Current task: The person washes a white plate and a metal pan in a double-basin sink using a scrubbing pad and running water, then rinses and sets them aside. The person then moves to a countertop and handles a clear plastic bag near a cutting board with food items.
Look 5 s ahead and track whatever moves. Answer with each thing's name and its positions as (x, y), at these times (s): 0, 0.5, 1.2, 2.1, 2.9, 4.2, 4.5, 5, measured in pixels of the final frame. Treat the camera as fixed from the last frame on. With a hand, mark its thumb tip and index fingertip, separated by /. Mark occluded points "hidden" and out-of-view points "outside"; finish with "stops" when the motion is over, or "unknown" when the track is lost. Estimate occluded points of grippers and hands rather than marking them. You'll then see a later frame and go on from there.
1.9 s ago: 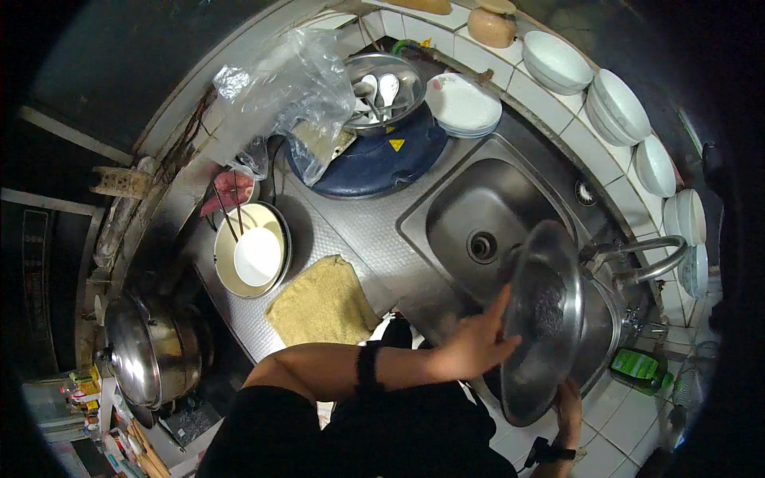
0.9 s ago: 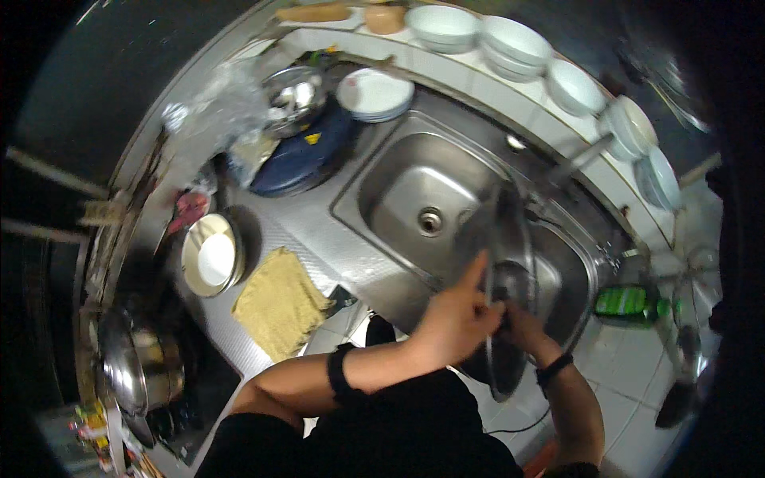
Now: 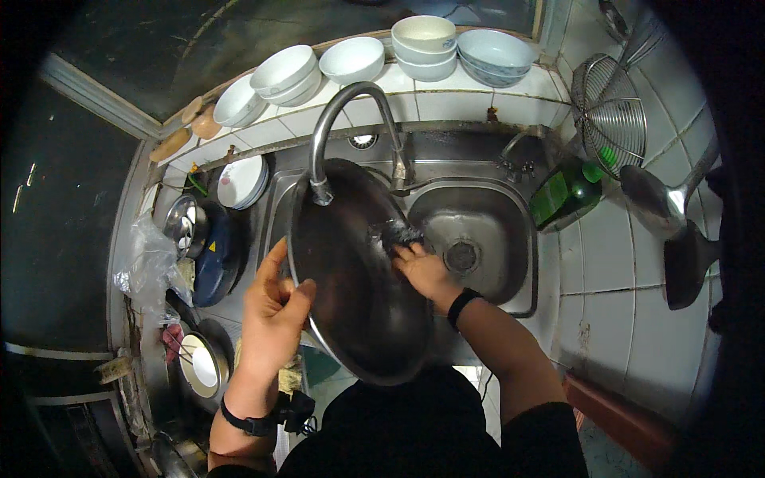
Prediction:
large round metal basin: (356, 272) (324, 255) (189, 244) (188, 245) (211, 227) (189, 223) (225, 227) (332, 237)
steel wool scrubber: (400, 237) (452, 261) (383, 253) (313, 301) (417, 226) (385, 289) (415, 275) (420, 283)
left hand: (310, 286)/(289, 241) (271, 275)/(256, 240) (174, 307)/(156, 285) (161, 343)/(141, 334) (178, 323)/(156, 307) (162, 295)/(144, 277) (187, 269)/(176, 252) (262, 258)/(260, 250)
right hand: (407, 268)/(398, 263) (468, 285)/(457, 270) (447, 278)/(443, 262) (327, 331)/(313, 323) (494, 272)/(488, 249) (430, 314)/(429, 299) (474, 302)/(471, 279) (482, 306)/(481, 283)

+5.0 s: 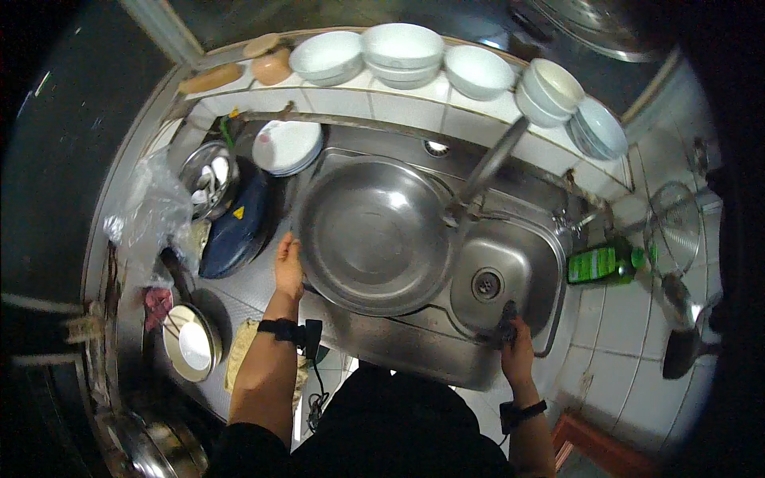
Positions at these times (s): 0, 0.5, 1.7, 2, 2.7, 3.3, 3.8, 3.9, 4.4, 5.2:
steel wool scrubber: (508, 323) hidden hidden hidden (425, 305) (313, 287) (484, 307) (504, 293) (624, 174) (511, 218)
left hand: (295, 239)/(291, 229) (342, 317)/(338, 301) (288, 458)/(284, 450) (286, 468)/(285, 460) (311, 439)/(310, 430) (318, 452)/(317, 446) (314, 408)/(314, 400) (317, 401)/(316, 393) (327, 393)/(325, 385) (329, 387)/(329, 377)
right hand: (510, 341)/(515, 320) (466, 287)/(461, 269) (297, 381)/(282, 371) (313, 369)/(298, 357) (440, 310)/(428, 294) (331, 305)/(310, 295) (492, 317)/(489, 301) (502, 313)/(502, 297) (619, 200)/(633, 179) (525, 235)/(526, 214)

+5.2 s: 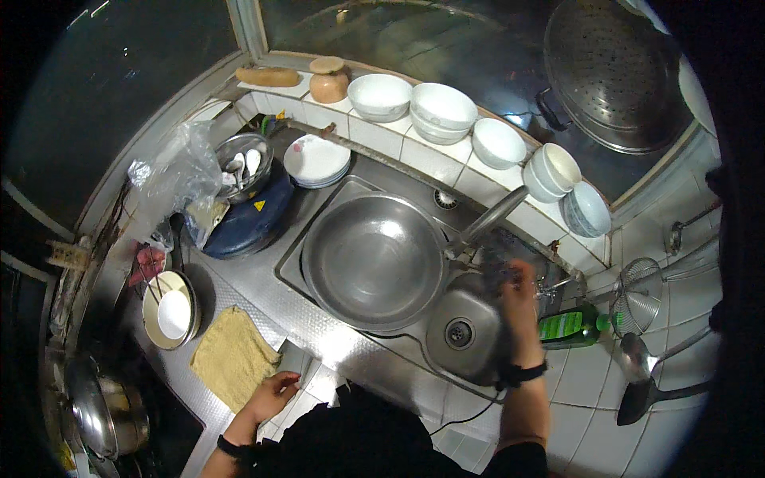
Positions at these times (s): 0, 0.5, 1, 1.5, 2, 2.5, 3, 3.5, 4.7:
large round metal basin: (374, 263) (374, 263) (374, 263) (374, 263) (374, 263) (374, 263) (372, 257) (360, 269) (397, 334)
steel wool scrubber: (496, 270) (383, 287) (383, 287) (383, 287) (383, 287) (388, 285) (392, 289) (319, 310) (373, 283)
left hand: (297, 388)/(298, 380) (310, 377)/(314, 366) (371, 313)/(375, 305) (418, 274)/(423, 279) (411, 276)/(417, 291) (342, 267)/(330, 249) (312, 277)/(306, 263) (307, 299)/(296, 272) (324, 335)/(326, 308)
right hand: (505, 287)/(510, 269) (473, 268)/(484, 261) (425, 274)/(417, 273) (424, 283)/(413, 272) (411, 296)/(410, 282) (391, 295)/(397, 290) (380, 314)/(383, 299) (323, 315)/(320, 305) (385, 302)/(374, 275)

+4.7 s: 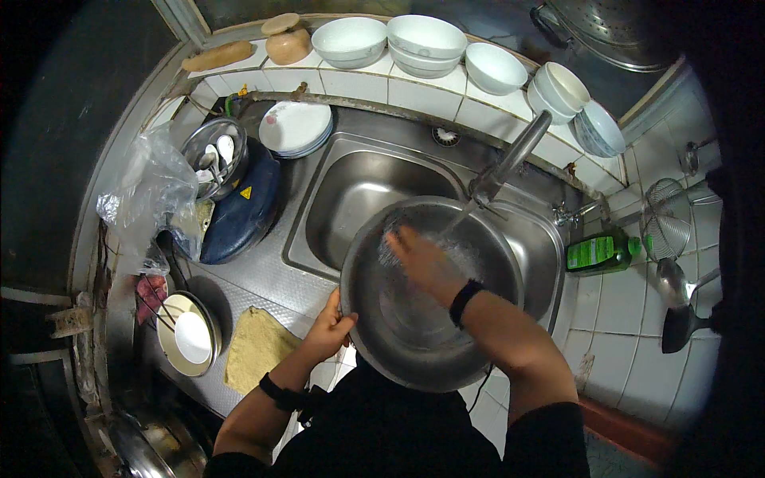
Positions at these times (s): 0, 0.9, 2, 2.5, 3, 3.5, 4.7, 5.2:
large round metal basin: (432, 294) (435, 286) (435, 285) (430, 284) (426, 281) (388, 265) (318, 223) (334, 232)
steel wool scrubber: (392, 244) (363, 290) (404, 229) (408, 342) (477, 246) (495, 209) hidden (467, 263)
left hand: (355, 316)/(349, 284) (357, 300)/(349, 273) (357, 301)/(349, 272) (349, 290)/(348, 268) (346, 270)/(345, 245) (305, 275)/(302, 243) (221, 230)/(218, 189) (253, 234)/(249, 198)
right hand: (409, 261)/(391, 236) (384, 314)/(362, 285) (400, 243)/(415, 217) (423, 361)/(405, 353) (484, 278)/(475, 270) (497, 220)/(499, 200) (312, 327)/(310, 307) (468, 286)/(470, 263)

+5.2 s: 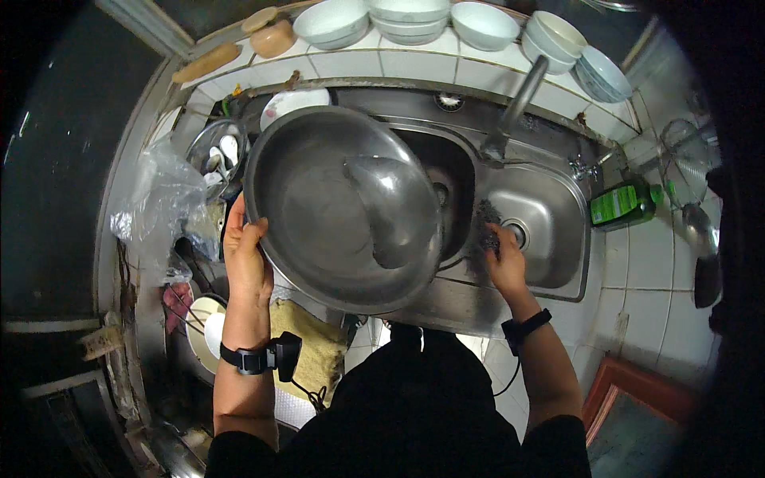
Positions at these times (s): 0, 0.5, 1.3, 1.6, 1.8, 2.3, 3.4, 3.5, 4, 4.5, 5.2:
large round metal basin: (343, 209) (395, 208) (411, 175) (377, 166) (346, 157) (278, 172) (283, 172) (288, 169) (279, 174) (298, 173) (356, 161)
steel wool scrubber: (489, 227) (507, 242) (520, 250) (520, 242) (523, 242) (527, 239) (519, 249) (538, 226) (513, 270) (536, 228) (548, 217)
left hand: (263, 224)/(255, 189) (290, 210)/(283, 173) (275, 197)/(256, 152) (234, 239)/(203, 192) (216, 255)/(178, 213) (210, 267)/(170, 233) (227, 263)/(189, 228) (231, 262)/(193, 226) (231, 267)/(193, 235) (236, 273)/(199, 239) (274, 259)/(246, 223)
right hand: (493, 251)/(491, 227) (505, 256)/(514, 238) (520, 262)/(530, 247) (519, 256)/(529, 237) (524, 256)/(533, 235) (532, 258)/(533, 236) (530, 261)/(531, 240) (540, 248)/(544, 228) (527, 276)/(520, 265) (542, 248)/(542, 230) (556, 238)/(561, 218)

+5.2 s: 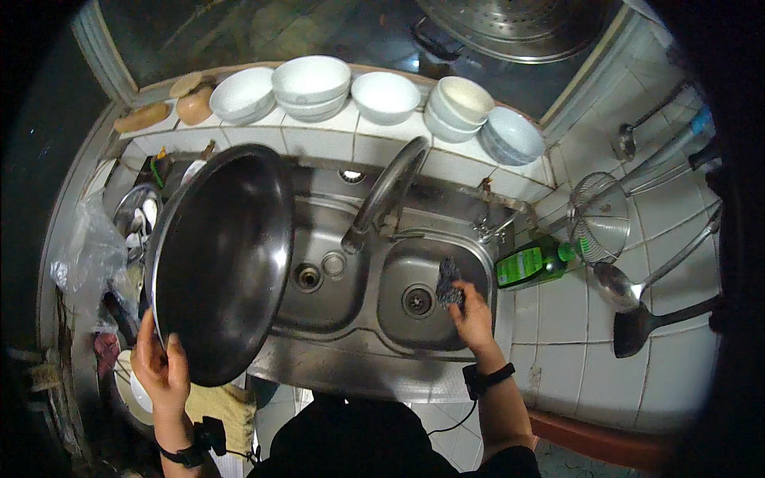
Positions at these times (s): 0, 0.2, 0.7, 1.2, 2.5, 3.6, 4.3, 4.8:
large round metal basin: (221, 264) (227, 275) (202, 292) (275, 315) (440, 307) hidden hidden hidden
steel wool scrubber: (449, 283) (501, 216) (517, 138) (517, 138) (517, 138) hidden hidden hidden
clear plastic bag: (87, 257) (87, 257) (87, 257) (87, 257) (87, 257) (80, 286) (102, 450) outside
left hand: (169, 336)/(146, 305) (171, 336)/(151, 308) (156, 345)/(136, 317) (195, 338)/(185, 306) (307, 362)/(314, 368) outside (190, 468)/(184, 450) outside
right hand: (453, 306)/(458, 287) (506, 250)/(514, 226) (484, 218)/(493, 191) (393, 357)/(386, 359) (442, 394)/(437, 385) (133, 296)/(141, 280) (234, 474)/(222, 469) (210, 412)/(206, 401)

